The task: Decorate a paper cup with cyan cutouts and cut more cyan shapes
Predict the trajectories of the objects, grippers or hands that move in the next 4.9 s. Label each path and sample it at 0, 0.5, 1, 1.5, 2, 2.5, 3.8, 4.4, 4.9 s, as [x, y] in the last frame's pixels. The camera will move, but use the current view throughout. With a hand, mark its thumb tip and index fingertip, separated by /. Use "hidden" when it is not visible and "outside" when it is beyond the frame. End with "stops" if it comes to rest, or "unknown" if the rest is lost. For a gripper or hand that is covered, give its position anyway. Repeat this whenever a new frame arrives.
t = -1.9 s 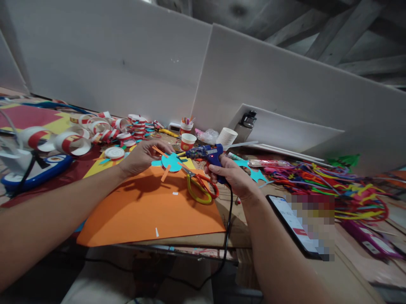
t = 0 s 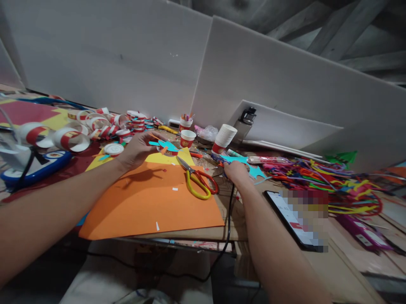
paper cup base with cyan cutouts: [166, 148] [165, 146] [166, 147] [166, 148] [169, 156] [170, 166] [172, 175] [172, 176] [173, 160]
blue hot glue gun: hidden [220, 160] [227, 169] stops
left hand: [162, 147]/[164, 141] [161, 147]/[164, 140] [163, 148]/[165, 140] [163, 149]/[166, 141] [167, 155]/[166, 148] [170, 164]/[171, 157] [175, 172]/[174, 167] [175, 173]/[174, 168] [175, 162]/[175, 155]

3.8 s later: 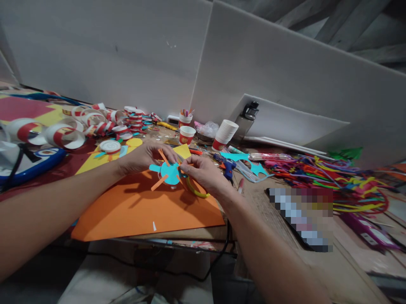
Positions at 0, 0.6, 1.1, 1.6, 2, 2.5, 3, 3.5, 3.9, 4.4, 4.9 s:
paper cup base with cyan cutouts: [169, 173] [170, 174] [171, 157] [181, 151] [182, 156] [181, 156] [182, 154] [180, 155] [182, 151] [183, 123] [177, 142]
left hand: [172, 170]/[172, 165] [173, 171]/[172, 165] [173, 159]/[173, 152] [177, 152]/[177, 154] [179, 157]/[176, 158] [179, 158]/[176, 159] [179, 153]/[179, 157] [177, 150]/[177, 156] [181, 147]/[179, 153] [185, 134]/[182, 124] [175, 138]/[174, 143]
right hand: [179, 165]/[183, 169] [178, 167]/[184, 169] [194, 148]/[191, 154] unknown

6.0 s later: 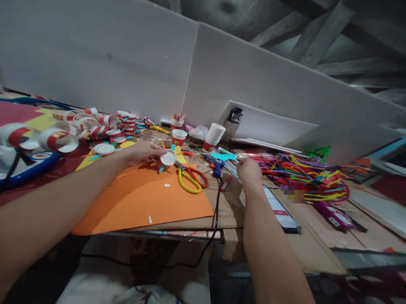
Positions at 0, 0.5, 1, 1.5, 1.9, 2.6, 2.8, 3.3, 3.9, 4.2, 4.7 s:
paper cup base with cyan cutouts: [167, 158] [156, 127] [160, 137] [164, 145] [158, 171] [185, 154] [186, 160] [185, 167] [174, 182] [179, 169] [163, 184]
left hand: [169, 152]/[164, 159] [150, 123]/[154, 124] unknown
right hand: [240, 164]/[240, 165] [237, 144]/[235, 144] [260, 140]/[243, 148] [271, 141]/[251, 152] [260, 141]/[246, 152] [203, 153]/[198, 159] [194, 158]/[190, 166] [189, 164]/[190, 176] [182, 177]/[184, 188] [185, 168]/[187, 179] [171, 180]/[172, 186]

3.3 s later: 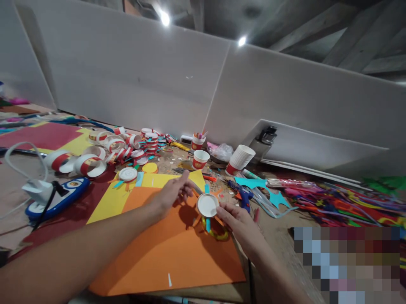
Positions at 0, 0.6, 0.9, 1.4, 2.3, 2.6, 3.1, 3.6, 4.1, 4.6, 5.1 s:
paper cup base with cyan cutouts: [208, 205] [195, 221] [201, 208] [182, 223] stops
yellow-handled scissors: [214, 225] [214, 225] [214, 225] [214, 225] [214, 225] [216, 223] [223, 229] [220, 230] stops
red-handled scissors: [222, 215] [222, 215] [222, 215] [222, 215] [218, 212] [224, 219] [233, 226] [231, 225] [231, 227] [229, 227] [227, 224]
yellow paper sheet: [136, 183] [136, 183] [136, 183] [136, 183] [136, 183] [133, 188] stops
left hand: [190, 174]/[192, 188] [176, 170]/[175, 171] [179, 172]/[178, 172] [179, 174]/[179, 176] [180, 177]/[180, 176] [183, 184]/[184, 173] [175, 183]/[184, 183] [178, 184]/[185, 184] [184, 185]/[185, 176] [182, 183]/[183, 170] [181, 182]/[182, 172]
right hand: [214, 206]/[214, 218] [204, 220]/[206, 232] [209, 210]/[211, 224] [192, 223]/[192, 228] [224, 224]/[221, 216] [228, 231]/[226, 223] [236, 236]/[234, 234] [237, 242]/[232, 237] [234, 241]/[230, 238] [231, 241]/[230, 241] [232, 236]/[230, 239]

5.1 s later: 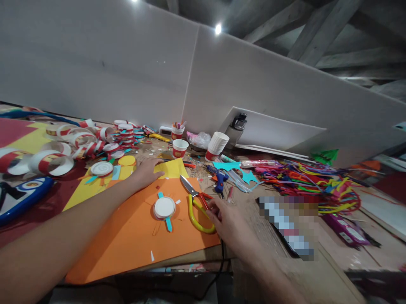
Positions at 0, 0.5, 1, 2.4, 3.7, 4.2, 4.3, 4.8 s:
cyan paper scrap with cut edges: [236, 169] [236, 169] [227, 165] [173, 166] [261, 150] [226, 172] stops
red and white paper cup: [180, 149] [180, 149] [180, 149] [180, 149] [163, 149] [170, 148] [171, 148] [177, 147]
left hand: [163, 171]/[163, 162] [161, 167]/[162, 160] [161, 165]/[163, 160] [161, 161]/[157, 149] [164, 147]/[161, 146] unknown
right hand: [209, 210]/[208, 213] [243, 176]/[240, 177] [238, 175]/[239, 175] [220, 169]/[219, 167] [255, 159]/[250, 160] [234, 168]/[238, 167] [234, 170]/[237, 168] [235, 179]/[231, 174]

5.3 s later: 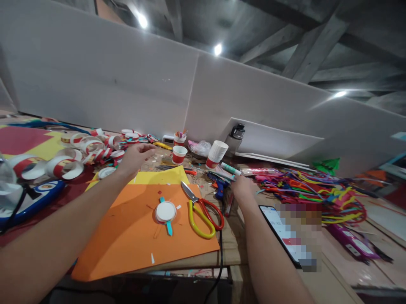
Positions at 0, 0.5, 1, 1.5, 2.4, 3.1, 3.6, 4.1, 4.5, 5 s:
gray pen: hidden hidden [213, 162] [182, 173] [193, 176] [203, 180] [204, 181] [203, 182] [231, 175] [211, 179]
small pen cap: hidden hidden hidden [174, 164] [177, 170] [186, 177] [186, 178] [186, 179] [159, 154] [169, 162]
left hand: [158, 150]/[157, 148] [157, 158]/[156, 158] [176, 165]/[176, 168] [181, 168]/[183, 166] [178, 168]/[182, 168] [186, 176]/[182, 184] [188, 176]/[180, 187] [188, 177]/[178, 187] [166, 154]/[162, 162] [170, 163]/[169, 159]
right hand: [235, 183]/[234, 182] [234, 182]/[237, 182] [213, 169]/[209, 172] [188, 180]/[185, 183] [195, 183]/[197, 176] [198, 176]/[198, 180] [199, 176]/[200, 181] [199, 175]/[200, 182] [227, 166]/[226, 172] [204, 176]/[205, 174]

